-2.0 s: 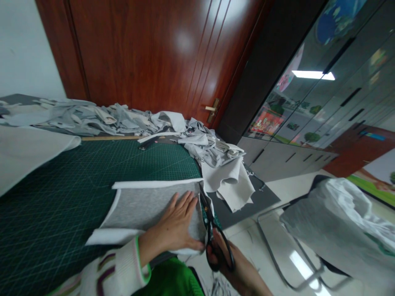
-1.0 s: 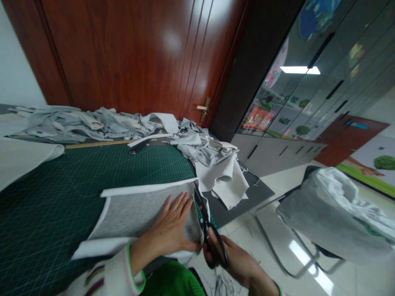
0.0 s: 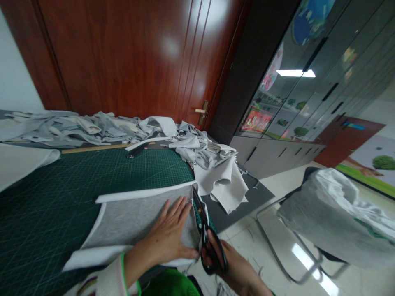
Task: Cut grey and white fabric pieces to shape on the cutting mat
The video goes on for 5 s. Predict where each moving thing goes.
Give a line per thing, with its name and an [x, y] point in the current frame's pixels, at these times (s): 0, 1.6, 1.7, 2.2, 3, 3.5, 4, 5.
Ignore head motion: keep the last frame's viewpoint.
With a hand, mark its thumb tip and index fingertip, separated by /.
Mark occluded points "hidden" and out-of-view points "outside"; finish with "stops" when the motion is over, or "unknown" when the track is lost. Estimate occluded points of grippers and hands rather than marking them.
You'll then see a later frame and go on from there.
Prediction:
black tailor's scissors: [206, 226] [202, 221] [203, 224] [207, 226] [204, 224] [201, 218] [202, 218] [202, 211]
grey fabric piece with white curled edges: [139, 222] [148, 221] [150, 224] [150, 221] stops
left hand: [197, 258]/[193, 207] [176, 205]/[182, 194] [174, 199]/[184, 191] [183, 192]/[185, 183] [192, 210]/[187, 182] stops
right hand: [211, 230]/[203, 252] [201, 229]/[195, 257] [204, 228]/[196, 258] [212, 231]/[203, 256] [209, 226]/[202, 251] [204, 223]/[201, 247] [203, 224]/[202, 246] [201, 210]/[200, 236]

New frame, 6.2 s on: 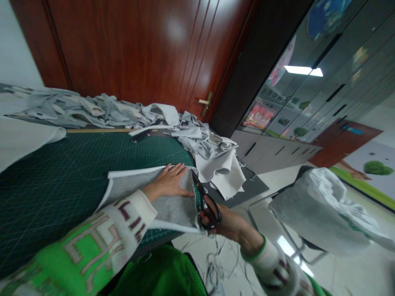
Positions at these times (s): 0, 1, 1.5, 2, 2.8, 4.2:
black tailor's scissors: [202, 195] [200, 187] [202, 188] [202, 187] [201, 184] [201, 181]
right hand: [202, 192]/[202, 212] [200, 185]/[199, 201] [200, 186]/[201, 204] unknown

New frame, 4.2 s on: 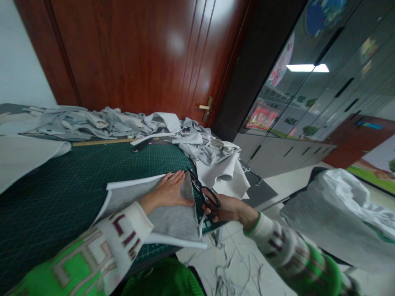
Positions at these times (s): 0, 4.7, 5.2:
black tailor's scissors: [201, 189] [182, 165] [182, 165]
grey fabric piece with white curled edges: [152, 211] [104, 208] [140, 209]
left hand: [193, 204]/[186, 174] [132, 115]/[126, 115] unknown

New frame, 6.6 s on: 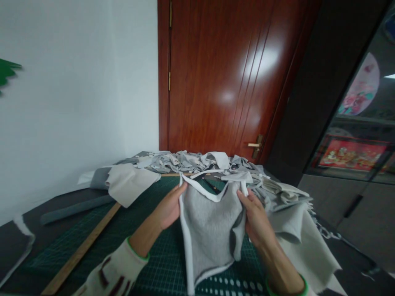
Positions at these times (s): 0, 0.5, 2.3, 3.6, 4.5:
grey fabric piece with white curled edges: [212, 229] [178, 231] [171, 208] [164, 203] [164, 201]
left hand: [193, 182]/[198, 185] [183, 195]/[184, 196] [168, 200]/[172, 191] [147, 195]/[145, 178] [148, 191]/[147, 178]
right hand: [235, 189]/[234, 185] [190, 188]/[194, 191] [163, 159]/[165, 163] [169, 170]/[170, 171] unknown

